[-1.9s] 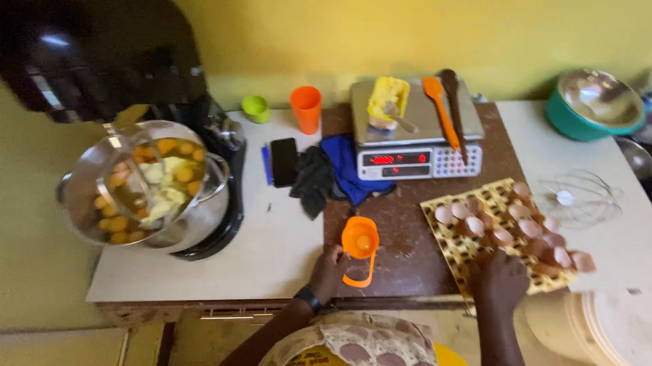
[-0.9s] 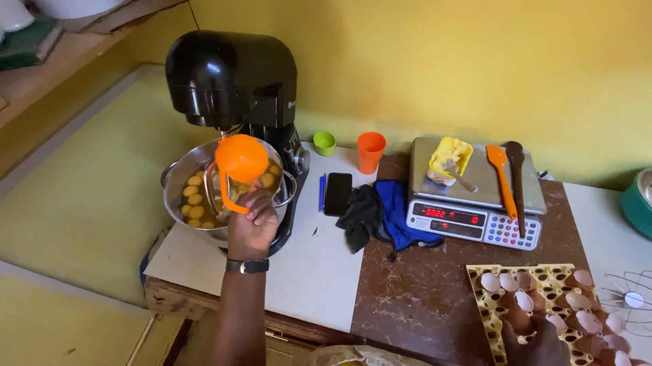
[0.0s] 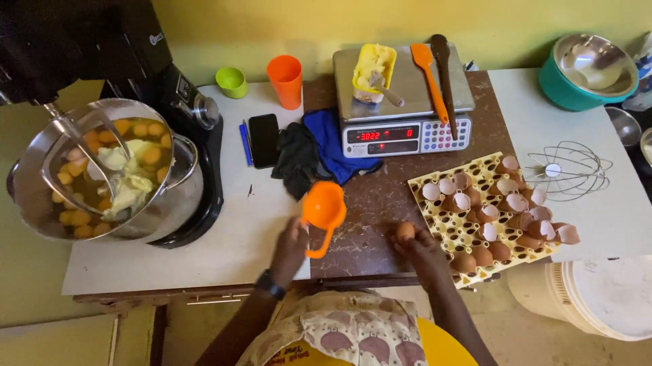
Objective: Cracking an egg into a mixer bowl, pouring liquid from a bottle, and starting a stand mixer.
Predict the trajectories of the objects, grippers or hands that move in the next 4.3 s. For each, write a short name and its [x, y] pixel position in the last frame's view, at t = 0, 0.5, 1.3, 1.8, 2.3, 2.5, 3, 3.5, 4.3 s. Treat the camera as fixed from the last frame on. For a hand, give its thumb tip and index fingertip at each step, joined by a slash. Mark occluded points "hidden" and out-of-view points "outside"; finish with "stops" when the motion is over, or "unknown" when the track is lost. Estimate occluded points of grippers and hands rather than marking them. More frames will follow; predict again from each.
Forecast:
orange measuring cup: [323, 207] [347, 224] [350, 223] [350, 223] [350, 223] [350, 223] [349, 224] [347, 222] [112, 139]
brown egg: [405, 232] [395, 220] [347, 222] [352, 210] [357, 223] [373, 224] [497, 214] hidden hidden
brown egg: [499, 250] [499, 250] [499, 250] [499, 250] [499, 250] [499, 250] [500, 252] [500, 253] [501, 229]
left hand: [303, 225]/[310, 225] [322, 225]/[311, 210] [350, 227]/[351, 211] [351, 222]/[355, 213] [351, 229]/[352, 215] [359, 228]/[362, 206] [330, 232]/[323, 219] [324, 227]/[331, 239] [143, 177]/[149, 168]
right hand: [405, 238]/[406, 229] [403, 237]/[397, 214] [355, 223]/[354, 208] [365, 223]/[358, 206] [358, 232]/[364, 215] [371, 230]/[370, 209] [492, 207]/[493, 203] [492, 248]/[502, 254] [491, 223]/[505, 223]

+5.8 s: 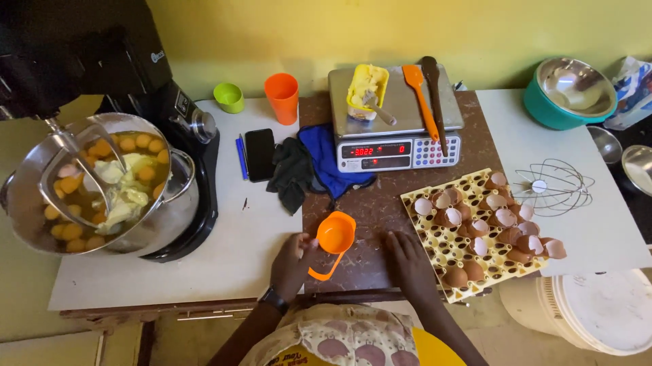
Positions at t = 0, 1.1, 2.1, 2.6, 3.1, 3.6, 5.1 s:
orange measuring cup: [335, 234] [334, 234] [334, 234] [337, 234] [334, 233] [261, 179] [323, 223]
brown egg: [392, 240] [334, 228] [347, 236] [453, 230] [459, 235] stops
brown egg: [473, 270] [473, 270] [473, 270] [473, 270] [473, 269] [484, 251] [408, 244]
left hand: [315, 241]/[309, 238] [333, 236]/[335, 217] [335, 235]/[349, 221] [328, 239]/[320, 221] [318, 243]/[324, 252] [240, 200]/[261, 210] [304, 237]/[307, 247]
right hand: [395, 256]/[388, 232] [342, 230]/[338, 216] [349, 244]/[348, 222] [441, 239]/[458, 236] [463, 266]/[483, 261] [484, 246]/[487, 239] [408, 248]/[415, 237]

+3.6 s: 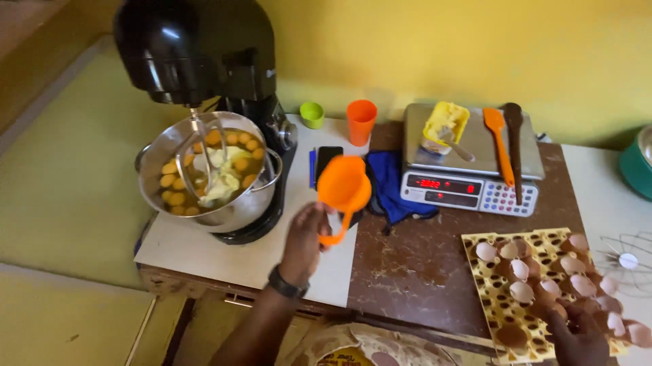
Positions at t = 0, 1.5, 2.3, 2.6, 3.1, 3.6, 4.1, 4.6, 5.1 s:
orange measuring cup: [343, 186] [380, 243] [395, 256] stops
brown egg: [550, 314] [462, 286] [409, 251] [396, 244] [391, 248] [400, 235] [401, 242] [390, 245] [483, 263]
left hand: [319, 201]/[332, 215] [359, 252]/[359, 262] [399, 246]/[407, 230] [400, 246]/[398, 233] [392, 253]/[396, 237] [399, 247]/[411, 234] [382, 245]/[390, 228] [390, 244]/[388, 239] [384, 252]/[378, 238]
right hand: [551, 308]/[556, 302] [461, 290]/[469, 282] [423, 248]/[416, 238] [398, 249]/[402, 234] [399, 251]/[397, 236] [410, 245]/[407, 227] [410, 247]/[419, 235] [395, 243]/[396, 230] [463, 262]/[484, 245]

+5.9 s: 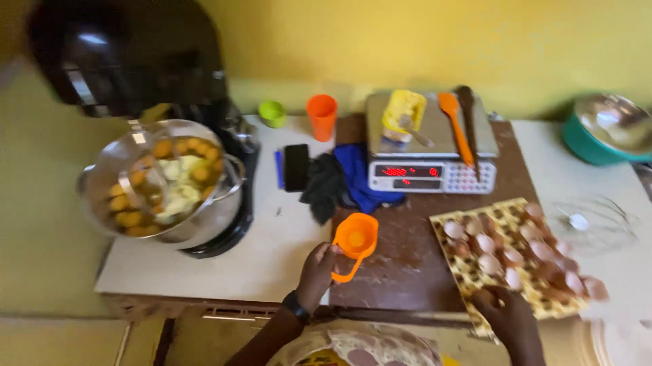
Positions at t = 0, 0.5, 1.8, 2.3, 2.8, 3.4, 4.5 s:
orange measuring cup: [356, 237] [227, 142] [367, 255] stops
brown egg: [486, 300] [470, 268] [423, 264] [398, 247] [369, 246] [368, 246] [381, 232]
left hand: [334, 245]/[343, 256] [222, 179]/[230, 172] [342, 259]/[345, 265] [356, 245]/[362, 232] [370, 251]/[368, 236] [367, 253]/[366, 235] [374, 248]/[379, 228]
right hand: [473, 299]/[481, 294] [469, 266]/[472, 254] [416, 271]/[430, 254] [391, 259]/[402, 240] [371, 253]/[373, 235] [372, 252]/[374, 236] [390, 246]/[382, 232]

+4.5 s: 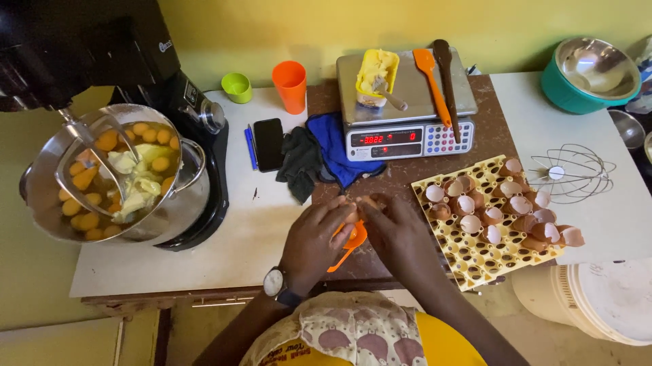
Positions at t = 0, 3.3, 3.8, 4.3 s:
right hand: [368, 221]/[358, 208] outside outside outside

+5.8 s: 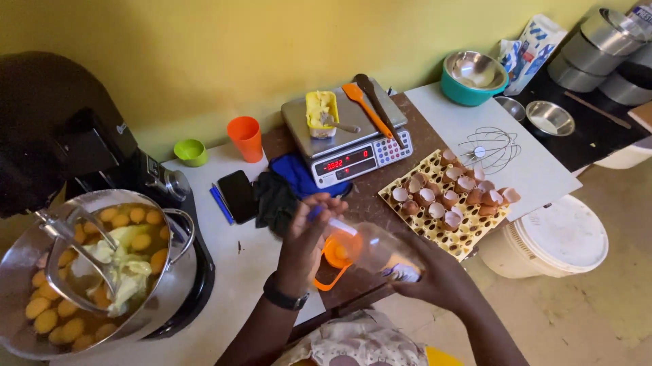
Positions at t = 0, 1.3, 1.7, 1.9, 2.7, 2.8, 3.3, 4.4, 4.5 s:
clear plastic bottle with label: [379, 251] [409, 229] [412, 226] [412, 224] [413, 220] [412, 221] [412, 219] [411, 225] [412, 225]
blue bottle cap: [317, 212] [344, 232] [341, 237] [339, 235] [340, 236] [340, 236] [340, 235] hidden hidden
left hand: [324, 213]/[325, 200] [346, 242]/[343, 224] [344, 247]/[344, 223] [343, 245]/[340, 222] [343, 247]/[337, 227] [341, 246]/[338, 227] [343, 245]/[339, 226] [333, 243]/[338, 225] [329, 241]/[337, 225]
right hand: [392, 285]/[399, 231] [428, 248]/[421, 207] [438, 240]/[426, 201] [439, 240]/[427, 200] [440, 235]/[424, 197] [440, 234]/[424, 197] [439, 235]/[424, 196] [437, 243]/[424, 204] [438, 243]/[425, 203]

